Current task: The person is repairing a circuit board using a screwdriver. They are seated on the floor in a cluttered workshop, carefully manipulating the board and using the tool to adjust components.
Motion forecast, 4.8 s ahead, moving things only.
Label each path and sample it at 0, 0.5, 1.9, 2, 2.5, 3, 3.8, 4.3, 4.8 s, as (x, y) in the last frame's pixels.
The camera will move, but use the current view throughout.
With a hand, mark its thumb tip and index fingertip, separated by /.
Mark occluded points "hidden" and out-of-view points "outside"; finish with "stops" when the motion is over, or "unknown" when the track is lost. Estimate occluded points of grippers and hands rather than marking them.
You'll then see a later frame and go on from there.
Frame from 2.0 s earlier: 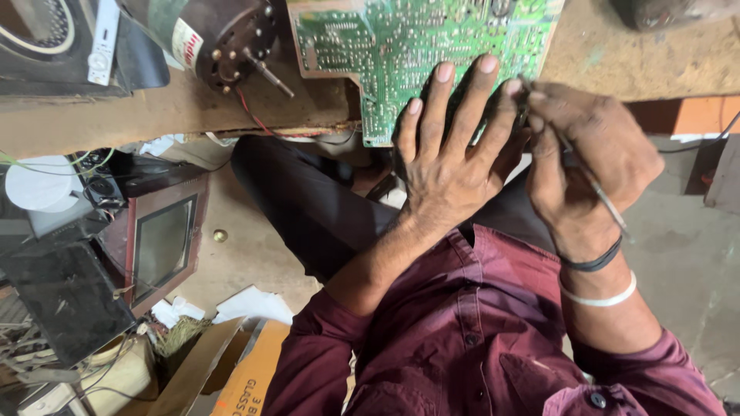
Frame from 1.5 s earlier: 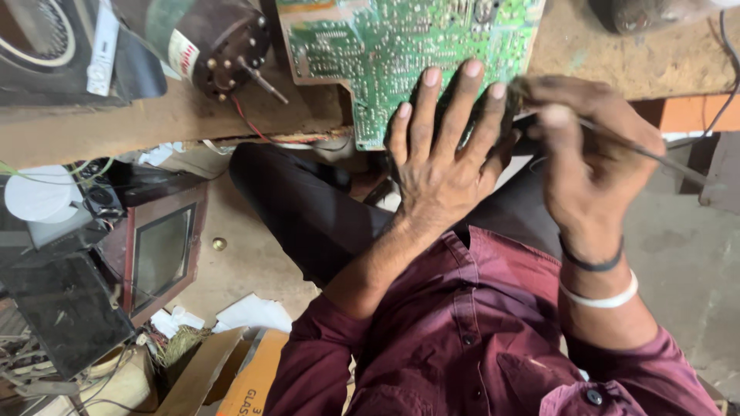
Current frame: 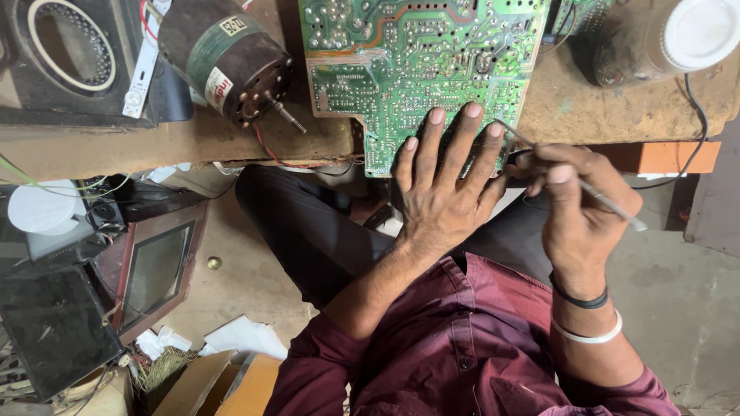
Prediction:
large green circuit board: (423, 65) (421, 66) (429, 69) (435, 65) (449, 62) (446, 62) (446, 59) stops
thin metal screwdriver: (570, 176) (548, 181) (554, 185) (555, 187) (551, 189) (552, 192) (559, 178) (560, 172) (565, 172)
left hand: (503, 167)/(496, 124) (505, 167)/(493, 124) (511, 178)/(495, 126) (504, 180)/(495, 128) (483, 179)/(480, 129) (501, 157)/(397, 71) (499, 147)/(432, 67) (504, 144)/(443, 63) (505, 140)/(443, 62)
right hand: (557, 162)/(543, 155) (522, 157)/(529, 146) (523, 151)/(534, 148) (522, 152)/(533, 148) (514, 151)/(529, 148) (511, 152)/(531, 156) (514, 149)/(533, 146) (514, 142)/(530, 135) (518, 144)/(535, 139)

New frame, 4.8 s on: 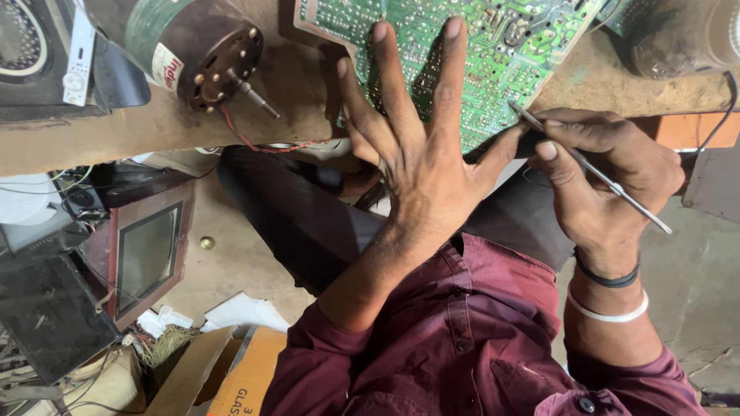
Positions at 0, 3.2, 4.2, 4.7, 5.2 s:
large green circuit board: (462, 40) (422, 29) hidden hidden (437, 53)
thin metal screwdriver: (590, 168) (547, 192) (542, 187) (550, 181) (564, 201)
left hand: (522, 131)/(456, 49) (457, 135)/(417, 64) unknown
right hand: (537, 137)/(556, 130) (523, 188)/(530, 163) (519, 186)/(518, 171) (526, 186)/(522, 172) (538, 193)/(546, 178)

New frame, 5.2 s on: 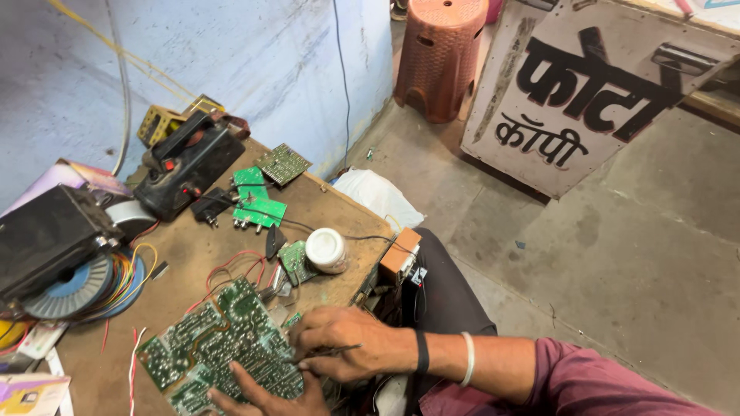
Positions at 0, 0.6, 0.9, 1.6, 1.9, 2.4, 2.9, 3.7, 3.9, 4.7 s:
large green circuit board: (222, 356) (197, 343) (204, 348) (213, 356) (226, 352) (236, 349) (242, 350) stops
thin metal screwdriver: (326, 352) (325, 347) (305, 341) (311, 338) (315, 338) (325, 345) (322, 346) (316, 353) stops
left hand: (306, 352)/(231, 362) (304, 341)/(203, 368) (293, 341)/(192, 374) (286, 346)/(182, 382) (290, 345)/(189, 379) (297, 346)/(195, 372) (297, 345)/(200, 369) (292, 342)/(207, 366) (290, 344)/(208, 365) (284, 347)/(205, 364)
right hand: (309, 366)/(304, 357) (294, 359)/(288, 348) (278, 354)/(285, 341) (287, 348)/(290, 336) (290, 347)/(294, 336) (300, 356)/(303, 342) (292, 356)/(300, 342) (283, 361)/(299, 351) stops

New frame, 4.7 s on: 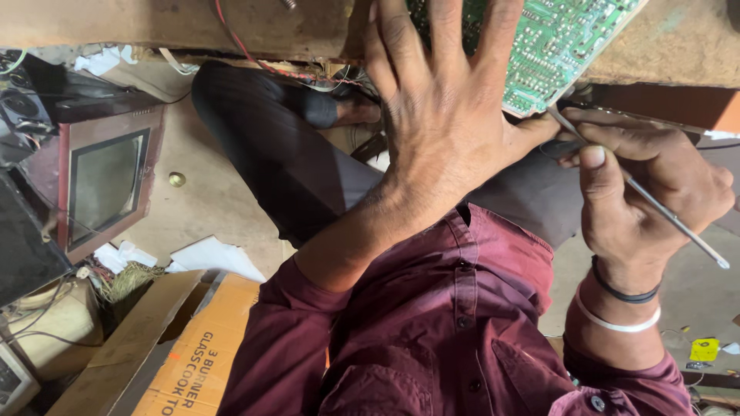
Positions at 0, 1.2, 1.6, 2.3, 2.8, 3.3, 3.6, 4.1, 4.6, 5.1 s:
large green circuit board: (538, 35) (539, 46) (534, 51) (527, 54) outside outside outside outside outside outside
thin metal screwdriver: (638, 188) (649, 199) (642, 197) (633, 196) (628, 230) (616, 242) (643, 242) (637, 232) (619, 232) (578, 246)
left hand: (543, 97)/outside (529, 120)/outside (536, 111)/outside (531, 120)/outside (527, 145)/outside (540, 136)/(506, 6) (534, 133)/(518, 7) (541, 129)/outside (559, 150)/(523, 20) (542, 121)/outside
right hand: (594, 140)/(595, 140) (584, 140)/(589, 144) (584, 138)/(588, 135) (576, 139)/(575, 140) (588, 201)/(582, 180) (594, 225)/(592, 201) (611, 235)/(611, 205) (603, 227)/(602, 194) (591, 229)/(588, 198) (545, 189)/(555, 182)

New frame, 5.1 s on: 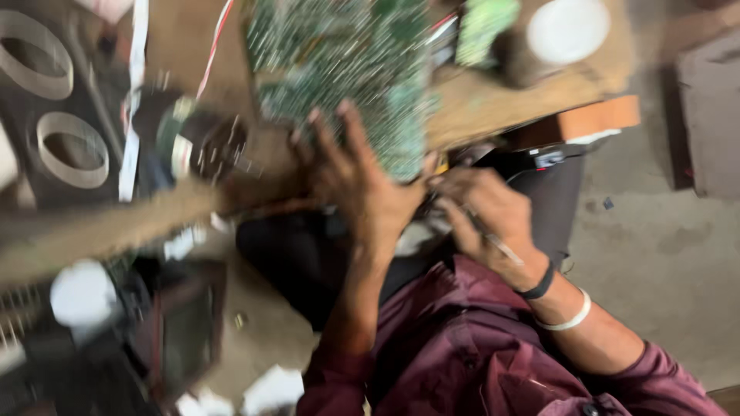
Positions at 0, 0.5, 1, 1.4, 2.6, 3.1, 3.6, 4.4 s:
large green circuit board: (345, 64) (371, 119) (377, 121) (379, 118) (359, 81) (371, 74) (383, 67) (380, 82)
thin metal screwdriver: (480, 229) (455, 199) (451, 194) (451, 183) (504, 157) (493, 135) (483, 113) (475, 122)
left hand: (436, 156)/(344, 106) (431, 133)/(339, 98) (430, 125)/(343, 95) (429, 124)/(345, 94) (464, 162)/(364, 114) unknown
right hand: (442, 199)/(444, 193) (432, 176)/(435, 166) (432, 171)/(436, 161) (435, 168)/(440, 155) (470, 121)/(470, 104) (448, 181)/(451, 174) (470, 106)/(471, 98) (463, 110)/(466, 98)

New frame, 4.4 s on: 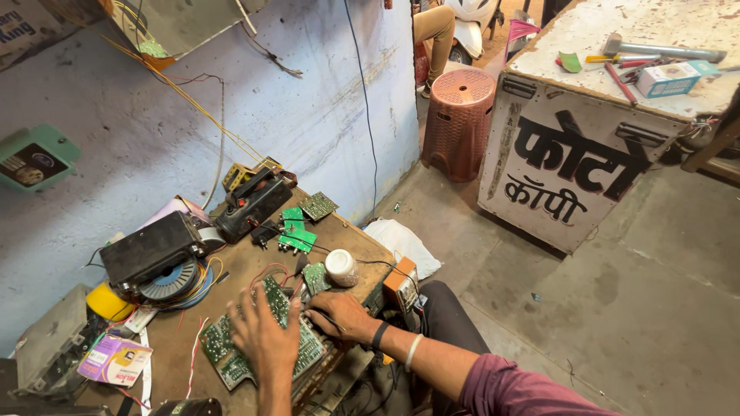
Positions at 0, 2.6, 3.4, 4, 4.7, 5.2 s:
large green circuit board: (261, 335) hidden (221, 316) (216, 316) (207, 320) (203, 321)
thin metal screwdriver: (324, 314) hidden hidden (276, 365) (247, 349) (240, 343)
left hand: (299, 301)/(258, 286) (282, 274)/(254, 252) (272, 287)/(239, 270) (270, 284)/(235, 272) (256, 280)/(221, 272) (252, 282)/(210, 275)
right hand: (311, 315)/(311, 308) (270, 278)/(261, 253) (219, 314)/(211, 279) (245, 369)/(250, 355) (233, 352)/(217, 349) (219, 343)/(211, 343)

